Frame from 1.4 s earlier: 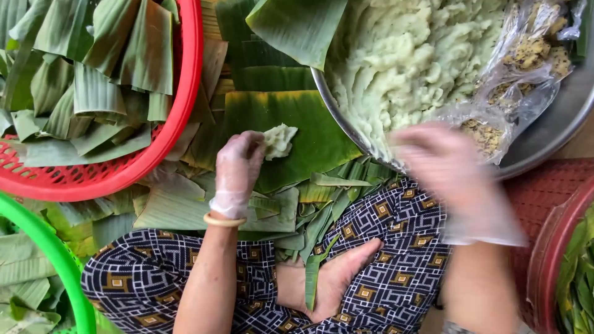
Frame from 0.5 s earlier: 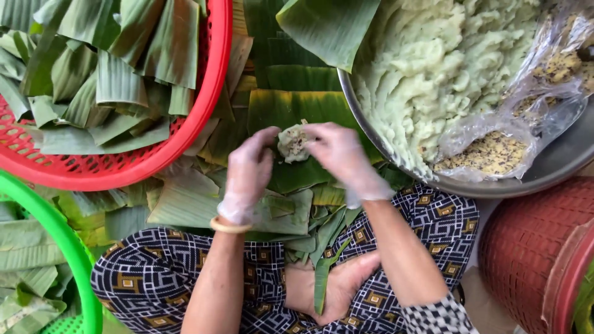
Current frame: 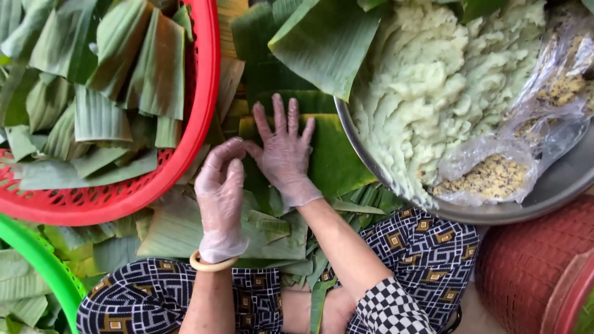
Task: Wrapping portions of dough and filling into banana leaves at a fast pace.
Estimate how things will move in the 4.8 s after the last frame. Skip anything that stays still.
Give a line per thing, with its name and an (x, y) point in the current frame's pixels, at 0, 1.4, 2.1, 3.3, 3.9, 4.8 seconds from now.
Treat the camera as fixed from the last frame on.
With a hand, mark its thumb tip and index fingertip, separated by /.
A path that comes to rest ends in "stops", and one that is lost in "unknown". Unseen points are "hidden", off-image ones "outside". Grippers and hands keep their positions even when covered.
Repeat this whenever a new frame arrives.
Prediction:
left hand: (238, 164)/(238, 141) (250, 147)/(247, 135) (243, 140)/(237, 128) (248, 141)/(244, 126) (243, 141)/(238, 136) (238, 140)/(235, 135)
right hand: (245, 146)/(254, 105) (381, 173)/(381, 149) (418, 199)/(418, 179) (481, 166)/(480, 158) (282, 172)/(276, 169) (269, 148)/(276, 108)

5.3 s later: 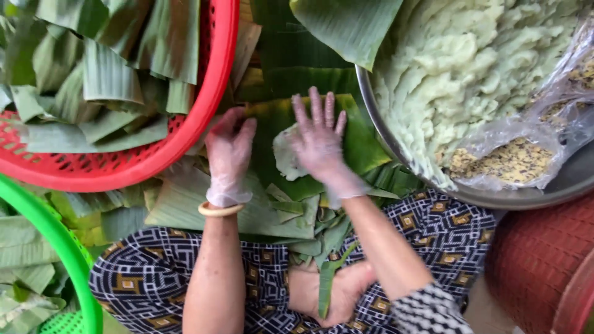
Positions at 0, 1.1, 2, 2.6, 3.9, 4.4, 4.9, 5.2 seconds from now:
yellow-edged banana leaf wrapper: (316, 144) (316, 144) (292, 137) (305, 147) (319, 149) (308, 140) (303, 135) (311, 136)
pale green dough portion with filling: (295, 152) (295, 152) (276, 144) (305, 151) hidden hidden hidden hidden
left hand: (254, 124)/(251, 115) (272, 164)/(256, 145) (274, 206)/(285, 211) (265, 171)/(245, 145) (313, 105)/(316, 98) (308, 99)/(312, 90) (294, 111)/(278, 96) (295, 116)/(279, 108)
right hand: (289, 132)/(295, 97) (389, 194)/(394, 162) (266, 137)/(263, 97) (322, 138)/(324, 102) (321, 170)/(322, 132) (294, 126)/(312, 86) (288, 123)/(309, 86) (442, 203)/(447, 187)

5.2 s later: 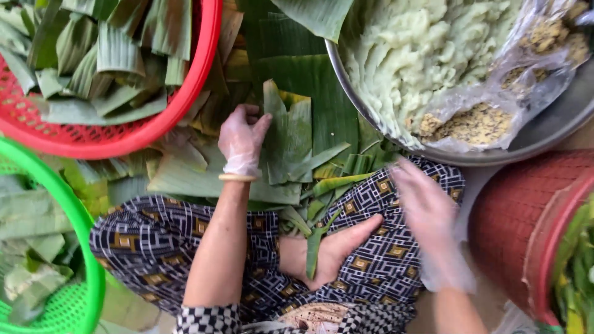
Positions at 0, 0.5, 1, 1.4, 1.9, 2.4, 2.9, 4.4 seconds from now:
yellow-edged banana leaf wrapper: (286, 137) (296, 149) (294, 144) (306, 150) (307, 152) (333, 256) (347, 276) (275, 133)
black scissors: (438, 264) (433, 268) (429, 271) (434, 259) (421, 280) (404, 292) (404, 291) (411, 265)
left hand: (271, 119)/(257, 114) (282, 135)/(268, 132) (271, 138)/(258, 124) (292, 146)/(281, 126) (293, 149)/(303, 134) (337, 236)/(335, 246) (361, 264)/(356, 274) (312, 134)/(307, 101)
right hand: (397, 183)/(399, 168) (424, 293)/(438, 268) (418, 297)/(436, 274) (418, 289)/(442, 275) (418, 307)/(418, 286) outside/(413, 283) outside/(403, 293) (395, 279)/(415, 267)

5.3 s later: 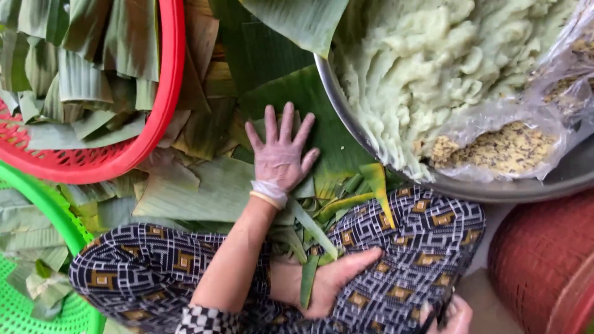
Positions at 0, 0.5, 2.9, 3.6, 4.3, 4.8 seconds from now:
yellow-edged banana leaf wrapper: (278, 160) (285, 167) (65, 283) (89, 263) hidden hidden
left hand: (318, 151)/(309, 114) (247, 167)/(241, 148) (124, 280)/(87, 281) (141, 265)/(129, 255) outside/(177, 295) (242, 142)/(236, 138)
right hand: (426, 310)/(450, 297) (430, 296)/(453, 285) (406, 249)/(412, 227) (372, 253)/(369, 219) (291, 176)/(308, 135) (407, 102)/(419, 89)

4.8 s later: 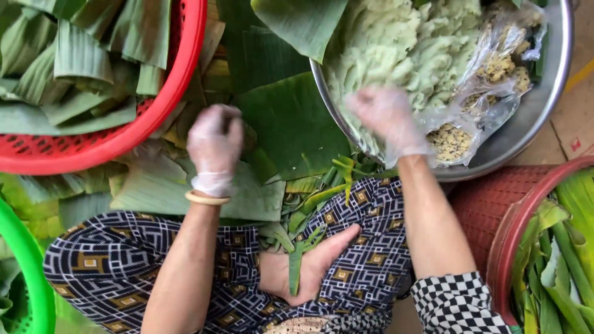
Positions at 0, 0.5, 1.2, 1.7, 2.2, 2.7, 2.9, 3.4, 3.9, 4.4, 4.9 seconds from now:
dark green banana leaf wrapper: (292, 125) (284, 117) (257, 109) (274, 127) (252, 126) (252, 131) stops
pale green dough portion with filling: hidden hidden hidden (363, 128) (267, 134) (260, 136) (257, 137) (262, 140) (266, 137) (256, 135) (269, 134)
left hand: (238, 122)/(237, 116) (236, 118)/(233, 110) (300, 122)/(313, 112) (241, 128)/(231, 108) (228, 137)/(213, 115) (254, 139)/(254, 131) (252, 145)/(247, 120) (256, 154)/(254, 127) (247, 154)/(247, 133) (254, 142)/(252, 133) (249, 145)/(249, 123)
right hand: (346, 99)/(350, 96) (351, 119)/(347, 113) (343, 108)/(343, 102) (350, 114)/(357, 121) (269, 135)/(269, 120) (262, 136)/(258, 127) (266, 138)/(266, 123) (305, 157)/(301, 114) (366, 149)/(364, 137) (264, 141)/(261, 134) (416, 147)/(419, 136)

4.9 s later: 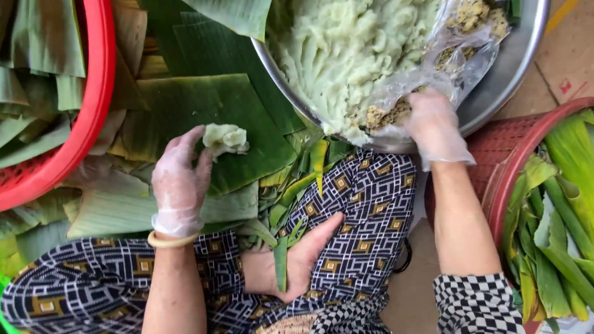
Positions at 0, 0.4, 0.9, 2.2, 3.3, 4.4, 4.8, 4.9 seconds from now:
dark green banana leaf wrapper: (218, 130) (218, 130) (218, 130) (218, 130) (218, 130) (218, 130) (221, 143) (221, 142)
pale green dough portion with filling: (226, 140) (226, 140) (218, 142) (213, 143) (213, 143) (213, 143) (228, 149) (228, 148)
left hand: (209, 152)/(203, 126) (201, 157)/(197, 134) (209, 154)/(203, 144) (166, 149)/(169, 136) (253, 128)/(232, 91) (114, 124)/(148, 100) (128, 166)/(128, 151) (133, 167)/(130, 153)
right hand: (405, 117)/(408, 103) (414, 113)/(410, 108) (239, 150)/(233, 145) (210, 136)/(198, 108) (265, 114)/(264, 81) (186, 133)/(188, 92) (174, 163)/(163, 126) (176, 166)/(165, 130)

